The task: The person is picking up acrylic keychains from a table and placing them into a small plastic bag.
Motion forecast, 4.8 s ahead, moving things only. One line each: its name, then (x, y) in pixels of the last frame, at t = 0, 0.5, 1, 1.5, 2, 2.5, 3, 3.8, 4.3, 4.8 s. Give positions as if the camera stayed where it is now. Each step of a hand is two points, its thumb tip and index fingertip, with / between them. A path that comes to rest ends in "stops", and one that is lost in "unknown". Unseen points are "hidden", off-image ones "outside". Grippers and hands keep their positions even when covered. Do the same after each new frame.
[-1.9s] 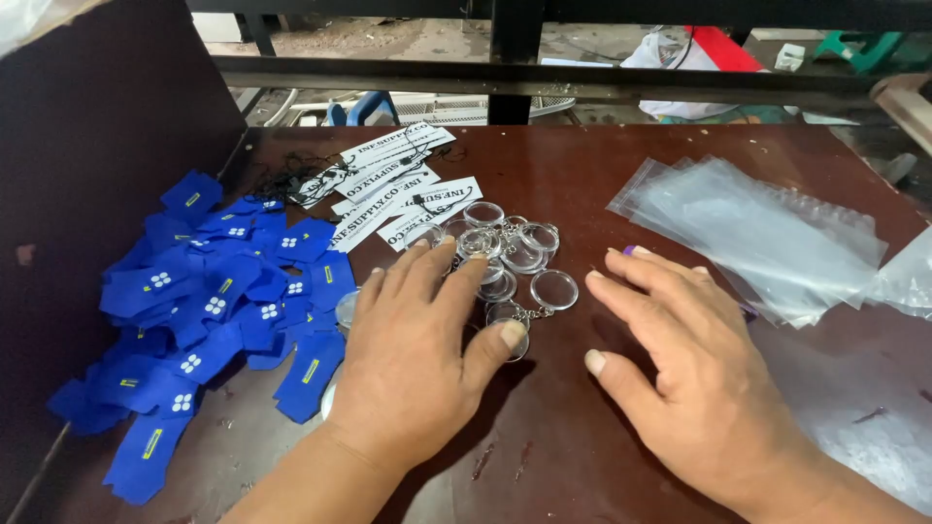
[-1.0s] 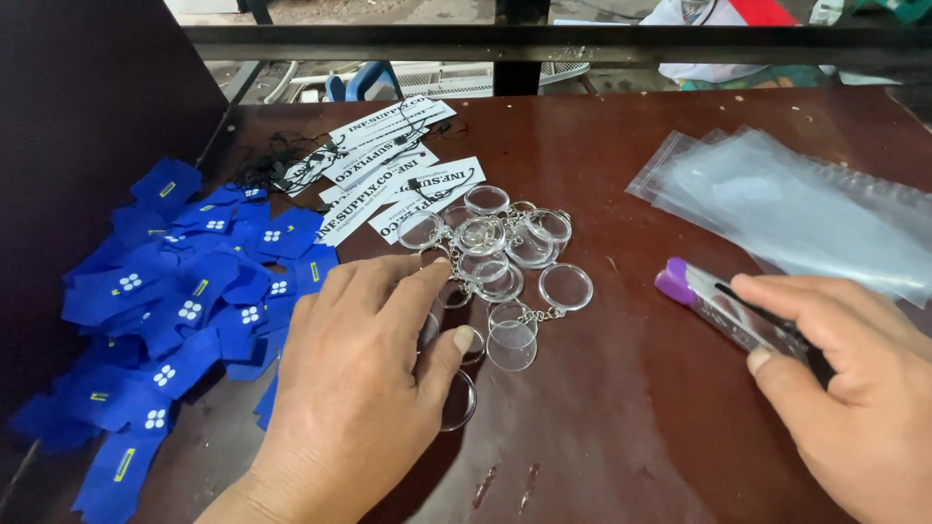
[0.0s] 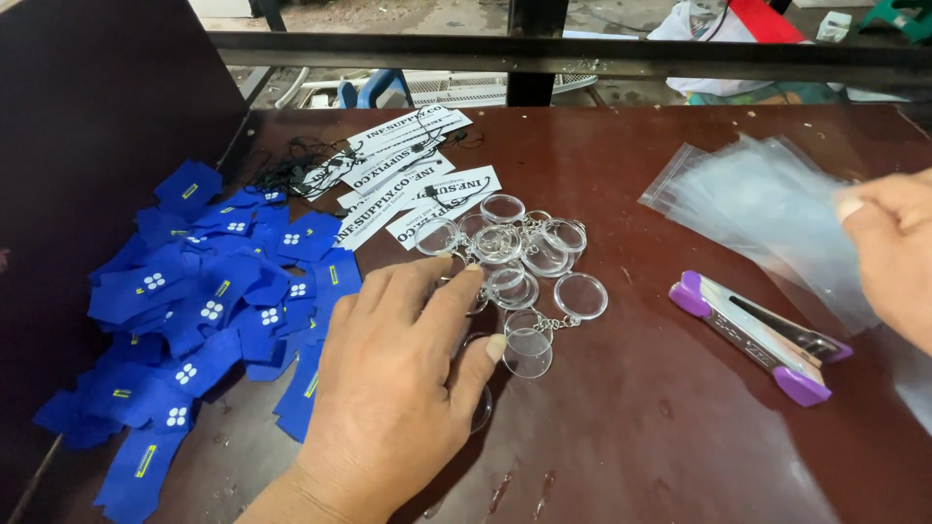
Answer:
purple and silver stapler: (754, 336) (754, 336) (754, 336) (754, 336) (754, 336) (754, 336) (754, 336) (759, 316) hidden hidden
small clear plastic bag: (830, 255) (684, 291) (586, 328) (598, 333) (595, 363) (554, 360) (558, 331) (559, 379) (579, 392) (589, 389)
left hand: (491, 344)/(479, 280) (513, 313)/(481, 243) (478, 284)/(462, 230) (487, 269)/(469, 222) (508, 365)/(521, 336) (445, 308)/(424, 339) (456, 311)/(440, 342) (447, 340)/(467, 327) (464, 305)/(479, 305) (491, 336)/(506, 328)
right hand: (853, 202)/(841, 202) (715, 209)/(688, 199) (622, 295)/(626, 294) (637, 295)/(646, 285) (666, 291)/(667, 280) (693, 334)/(659, 317) (714, 305)/(686, 304) (733, 318)/(722, 261) (594, 290)/(568, 297) (589, 280)/(566, 266)

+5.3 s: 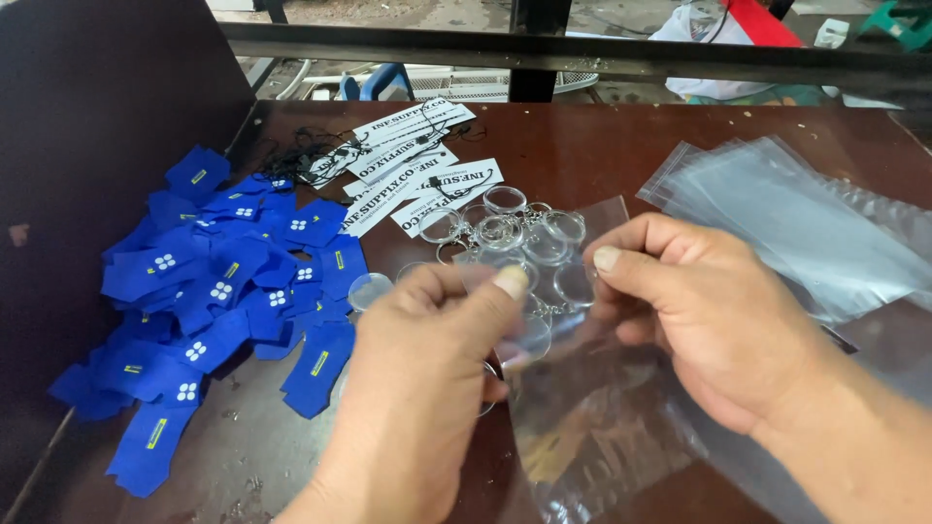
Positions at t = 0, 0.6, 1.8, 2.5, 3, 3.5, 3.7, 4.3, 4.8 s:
small clear plastic bag: (582, 364) (579, 359) (616, 398) (617, 410) (618, 420) (625, 415) (624, 416) (622, 423) (611, 420)
left hand: (526, 297)/(526, 324) (532, 298)/(527, 333) (559, 295)/(559, 321) (548, 290)/(542, 328) (546, 288)/(545, 324) (557, 292)/(563, 318) (542, 297)/(547, 325) (554, 301)/(556, 333) (570, 298)/(579, 323)
right hand: (589, 277)/(583, 292) (628, 282)/(619, 300) (619, 273)/(610, 296) (609, 278)/(620, 301) (591, 293)/(607, 317) (598, 277)/(606, 301) (597, 286)/(607, 316) (605, 285)/(609, 315) (602, 283)/(603, 302)

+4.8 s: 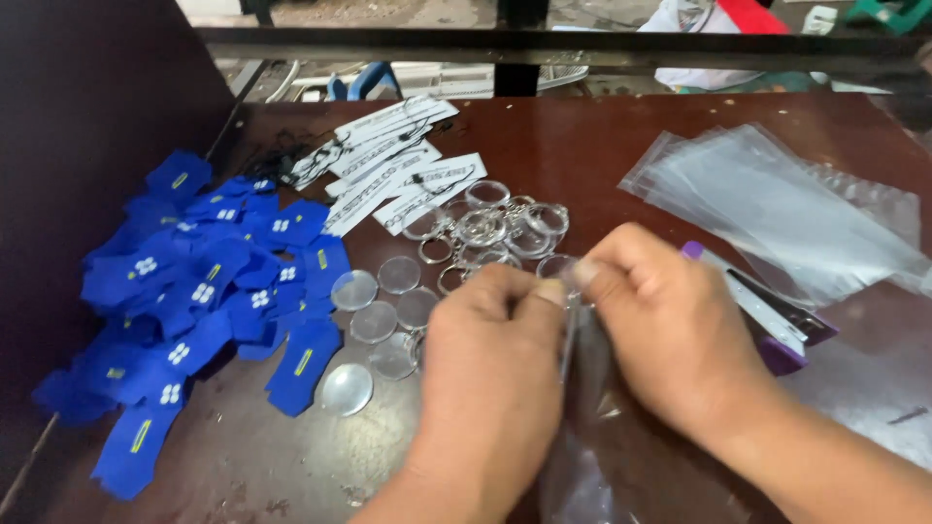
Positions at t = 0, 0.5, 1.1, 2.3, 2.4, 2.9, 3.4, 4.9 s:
small clear plastic bag: (597, 408) (621, 405) (608, 409) (586, 434) (598, 430) (609, 428) (596, 441) (585, 426)
left hand: (554, 287)/(563, 311) (549, 281)/(557, 310) (529, 294)/(530, 325) (535, 304)/(539, 334) (534, 305)/(535, 335) (543, 309)/(542, 338) (551, 308)/(550, 334) (541, 299)/(544, 327)
right hand: (587, 271)/(589, 290) (604, 258)/(601, 281) (590, 272)/(598, 302) (566, 307)/(586, 316) (584, 277)/(593, 296) (605, 267)/(607, 293) (577, 286)/(591, 306) (565, 306)/(584, 330)

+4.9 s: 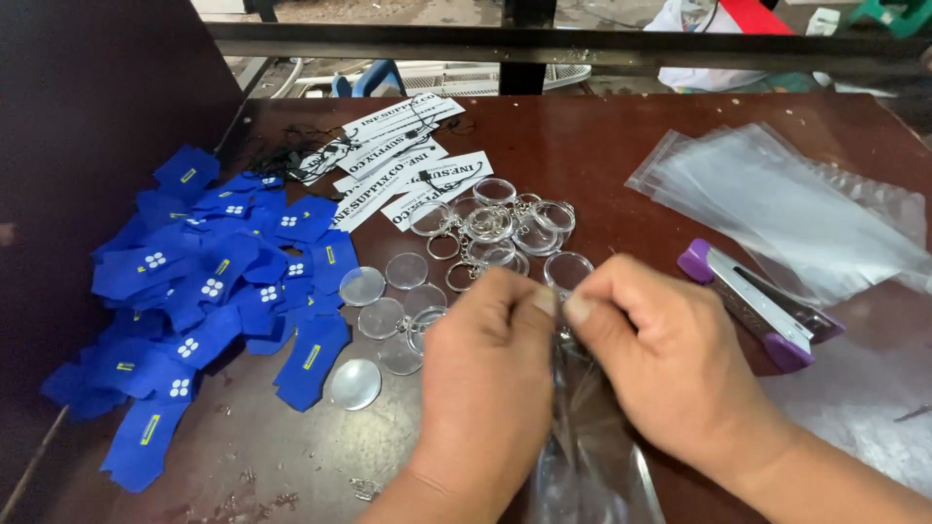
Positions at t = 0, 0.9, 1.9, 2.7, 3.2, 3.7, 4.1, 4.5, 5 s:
small clear plastic bag: (591, 422) (590, 442) (618, 419) (586, 424) (605, 404) (600, 385) (591, 391) (583, 386) (560, 383)
left hand: (547, 296)/(550, 325) (533, 298)/(540, 326) (535, 286)/(542, 315) (540, 296)/(546, 319) (539, 288)/(541, 326) (563, 256)/(554, 314) (543, 281)/(540, 297) (558, 271)/(542, 309) (544, 296)/(524, 319)
right hand: (571, 303)/(590, 328) (570, 320)/(592, 340) (618, 261)/(615, 288) (592, 300)/(595, 316) (621, 269)/(604, 297) (631, 251)/(620, 279) (624, 257)/(608, 231) (616, 252)/(601, 251) (590, 274)/(587, 291)

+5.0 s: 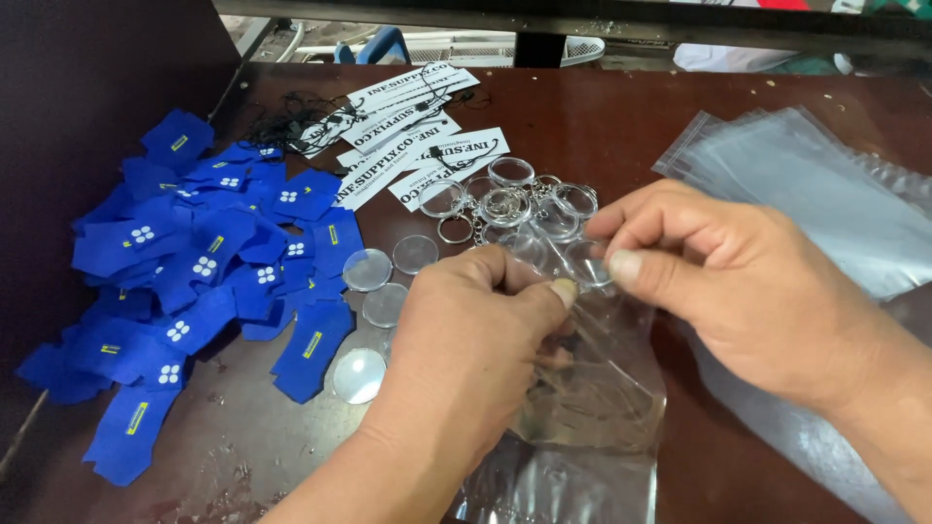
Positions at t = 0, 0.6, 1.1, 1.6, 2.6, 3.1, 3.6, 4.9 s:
small clear plastic bag: (582, 381) (580, 385) (581, 386) (568, 410) (575, 402) (575, 402) (573, 407) (568, 398)
clear round acrylic keychain: (575, 201) (575, 201) (575, 201) (554, 209) (584, 222) (612, 226) (649, 188) (667, 174)
left hand: (569, 287)/(548, 312) (569, 295)/(557, 301) (550, 287)/(545, 299) (547, 299)/(542, 318) (552, 303)/(547, 322) (549, 304)/(551, 325) (550, 299)/(552, 324) (545, 284)/(539, 306)
right hand: (618, 264)/(614, 282) (597, 287)/(581, 320) (615, 211)/(573, 259) (534, 241)/(520, 212) (584, 240)/(570, 208) (577, 248)/(616, 218) (675, 207)/(674, 172) (667, 168)/(670, 144)

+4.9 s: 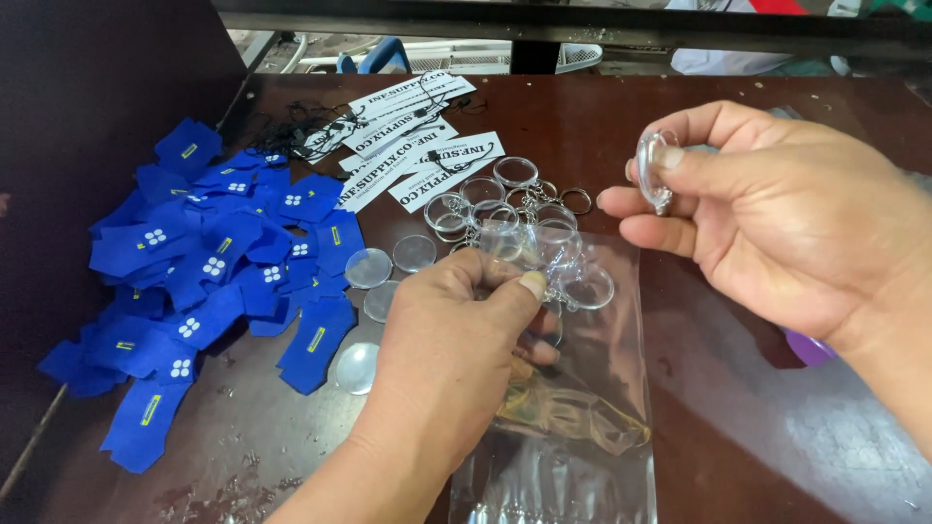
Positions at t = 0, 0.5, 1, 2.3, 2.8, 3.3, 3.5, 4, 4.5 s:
small clear plastic bag: (561, 386) (562, 384) (565, 380) (601, 359) (600, 355) (597, 352) (597, 354) (596, 357) (593, 365)
clear round acrylic keychain: (654, 170) (649, 166) (677, 154) (648, 149) (616, 143) (616, 158) (617, 159) (605, 184) (604, 195)
left hand: (537, 277)/(532, 298) (539, 277)/(539, 293) (541, 279)/(540, 302) (563, 256)/(568, 273) (560, 252)/(562, 271) (553, 241)/(558, 270) (552, 224)/(572, 268) (557, 227)/(574, 263) (552, 232)/(573, 253)
right hand: (653, 165)/(654, 142) (635, 155)/(626, 132) (682, 146)/(687, 139) (657, 132)/(676, 129) (622, 138)/(631, 124) (622, 159)/(633, 145) (626, 160)/(634, 147) (619, 178)/(612, 175) (611, 187)/(614, 187)

